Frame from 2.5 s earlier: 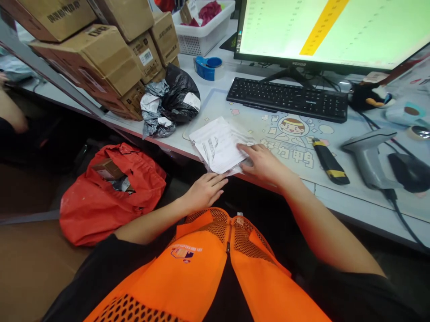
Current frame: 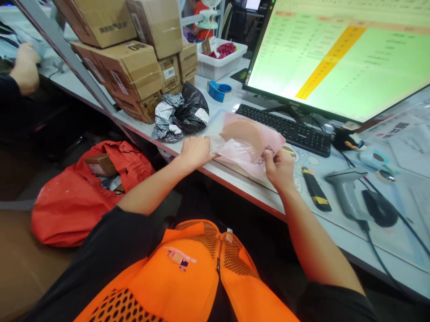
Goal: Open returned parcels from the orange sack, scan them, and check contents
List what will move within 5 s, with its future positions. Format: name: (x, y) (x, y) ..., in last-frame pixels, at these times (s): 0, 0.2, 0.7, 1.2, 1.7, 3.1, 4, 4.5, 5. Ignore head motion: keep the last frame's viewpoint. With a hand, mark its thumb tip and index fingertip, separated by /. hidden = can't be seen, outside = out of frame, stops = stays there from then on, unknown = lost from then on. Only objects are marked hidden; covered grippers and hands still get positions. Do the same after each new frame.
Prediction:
translucent white plastic bag: (232, 148) (230, 152) (222, 169) (240, 159) (229, 153) (239, 147) (207, 81) (215, 98) (219, 127)
pink card with beige pads: (247, 139) (252, 142) (252, 148) (255, 147) (260, 152) (275, 152) (280, 163) (279, 162) (283, 165)
small paper tag: hidden (231, 145) (229, 150) hidden hidden hidden (238, 153) stops
left hand: (219, 155)/(207, 145) (217, 163)/(211, 158) (209, 196)/(209, 190) (235, 147)/(234, 145) (246, 124)/(240, 123) (205, 126)/(208, 123) (159, 65)/(166, 67) (195, 104)/(196, 97) (215, 150)/(214, 145)
right hand: (264, 151)/(268, 160) (267, 154)/(268, 160) (269, 159)/(268, 162) (264, 157)/(264, 160) (265, 158)/(264, 158) (287, 162)/(288, 161) (296, 168)/(297, 169) (289, 170)/(294, 168) (297, 176)/(300, 171)

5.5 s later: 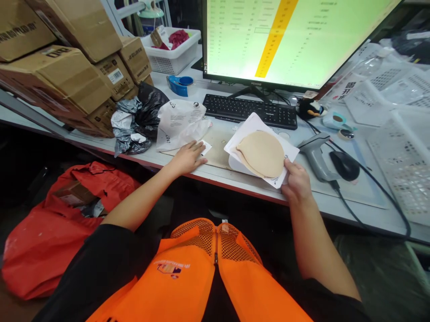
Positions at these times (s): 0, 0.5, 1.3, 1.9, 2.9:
pink card with beige pads: (261, 153) (256, 156) (238, 139) (248, 143) (244, 195)
small paper tag: (205, 147) (203, 159) hidden hidden hidden
left hand: (205, 159)/(205, 146) (205, 157)/(207, 159) (229, 148)/(232, 131) (237, 165)/(239, 146) (239, 188)/(242, 173)
right hand: (282, 157)/(281, 157) (277, 157)/(275, 157) (252, 155)/(255, 134) (245, 158)/(249, 155) (263, 197)/(258, 176)

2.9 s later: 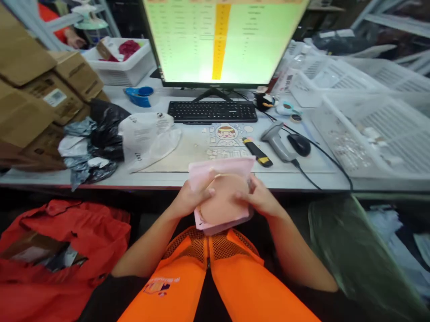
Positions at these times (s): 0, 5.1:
left hand: (214, 190)/(216, 174) (195, 122)/(189, 113)
right hand: (238, 192)/(232, 173) (295, 143)/(295, 139)

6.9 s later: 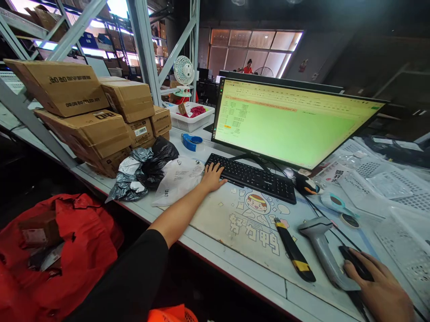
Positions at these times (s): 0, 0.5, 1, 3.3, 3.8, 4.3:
black plastic parcel: (160, 159) (160, 159) (160, 159) (160, 159) (164, 159) (183, 184)
gray barcode scanner: (324, 249) (324, 249) (324, 249) (324, 249) (324, 249) (317, 239)
black computer mouse: hidden (357, 262) (358, 263) hidden (364, 273) (364, 273)
left hand: (226, 180)/(223, 167) (227, 181)/(226, 170) (228, 167)/(227, 157) unknown

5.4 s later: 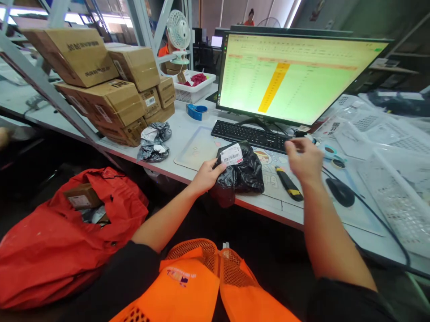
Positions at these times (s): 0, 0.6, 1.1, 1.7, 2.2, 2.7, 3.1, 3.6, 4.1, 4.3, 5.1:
black plastic parcel: (239, 172) (244, 172) (247, 173) (214, 168) (212, 168) (190, 145) (239, 170) (236, 174) (241, 172) (237, 177) (238, 166)
gray barcode scanner: (302, 145) (318, 164) (317, 169) (317, 175) (312, 176) stops
black and yellow utility knife: (289, 184) (289, 184) (289, 184) (289, 184) (287, 181) (286, 176) (303, 167) (264, 172) (282, 177) (287, 182) (287, 182)
left hand: (230, 164)/(232, 163) (243, 169)/(249, 167) (245, 172)/(251, 167) (190, 172)/(188, 171) (185, 172)/(185, 171) (189, 146)/(181, 141) (218, 201)/(234, 197) (220, 204)/(238, 197) (238, 166)/(238, 158) (237, 161)/(236, 161) (229, 149)/(231, 153)
right hand: (283, 146)/(284, 146) (309, 172)/(315, 179) unknown

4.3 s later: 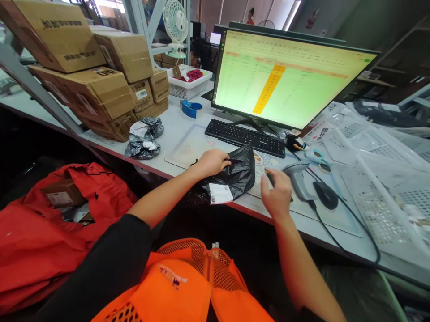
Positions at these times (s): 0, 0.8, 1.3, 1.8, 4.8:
black plastic parcel: (230, 176) (231, 166) (213, 172) (214, 173) hidden
white and yellow packaged item: hidden hidden (222, 156) (222, 168) (212, 154)
left hand: (230, 161)/(229, 160) (222, 147)/(224, 152) (205, 128)/(209, 126) (218, 164)/(205, 168) (205, 155)/(188, 142)
right hand: (260, 176)/(261, 168) (223, 171)/(223, 171) (236, 183)/(235, 185) (228, 177)/(229, 182) (278, 172)/(279, 170)

